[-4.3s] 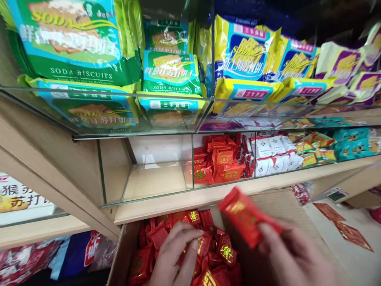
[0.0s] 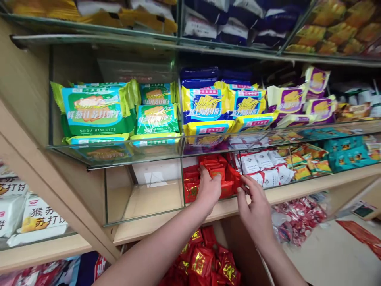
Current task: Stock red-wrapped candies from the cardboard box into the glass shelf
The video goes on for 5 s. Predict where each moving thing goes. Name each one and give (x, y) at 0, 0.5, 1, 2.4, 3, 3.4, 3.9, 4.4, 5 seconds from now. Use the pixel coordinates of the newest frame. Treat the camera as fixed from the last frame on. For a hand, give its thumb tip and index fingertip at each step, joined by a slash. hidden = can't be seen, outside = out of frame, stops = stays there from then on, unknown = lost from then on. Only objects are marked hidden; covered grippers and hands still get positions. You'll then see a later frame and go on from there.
red candy packet with gold print: (216, 172) (221, 173) (225, 172) (219, 175) stops
red candy packet with gold print: hidden hidden hidden hidden (181, 275) (189, 260) (224, 225) (221, 169) (211, 162)
left hand: (218, 172)/(202, 165) (214, 164)/(210, 159) (224, 161)/(212, 159) (175, 281)/(188, 280) outside/(184, 258) unknown
right hand: (241, 189)/(240, 178) (239, 194)/(238, 184) (239, 197)/(237, 187) (199, 275)/(198, 255) (189, 274)/(185, 265) (198, 252)/(193, 252) (241, 227)/(240, 220) (244, 207)/(240, 211) (228, 197)/(224, 185)

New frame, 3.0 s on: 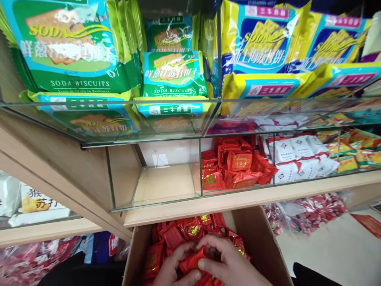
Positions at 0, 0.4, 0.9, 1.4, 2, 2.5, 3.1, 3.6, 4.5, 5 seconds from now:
red candy packet with gold print: (193, 261) (204, 257) (240, 221) (235, 154) (226, 146) (232, 152) (237, 160) (238, 164) (228, 157) (225, 168)
right hand: (203, 263)/(198, 253) (218, 249)/(212, 247) (278, 228)/(277, 220) (278, 202)/(269, 205) (254, 188)/(248, 174) (251, 177)/(249, 165) (258, 181)/(253, 167) (259, 186)/(256, 171) (253, 175)/(245, 167) (262, 180)/(254, 167)

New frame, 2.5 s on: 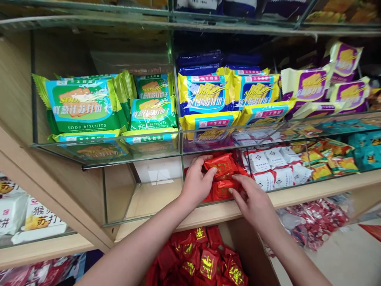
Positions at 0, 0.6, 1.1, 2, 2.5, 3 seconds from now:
red candy packet with gold print: (220, 165) (229, 172) (228, 176) (217, 170) (215, 180) (225, 171)
left hand: (216, 168)/(214, 157) (233, 182)/(220, 161) (232, 191)/(218, 167) (206, 161)/(205, 162) (204, 172)/(204, 174) (222, 165)/(217, 159)
right hand: (232, 188)/(230, 177) (237, 191)/(234, 179) (238, 196)/(236, 183) (235, 187)/(230, 179) (241, 190)/(234, 178) (237, 194)/(237, 180)

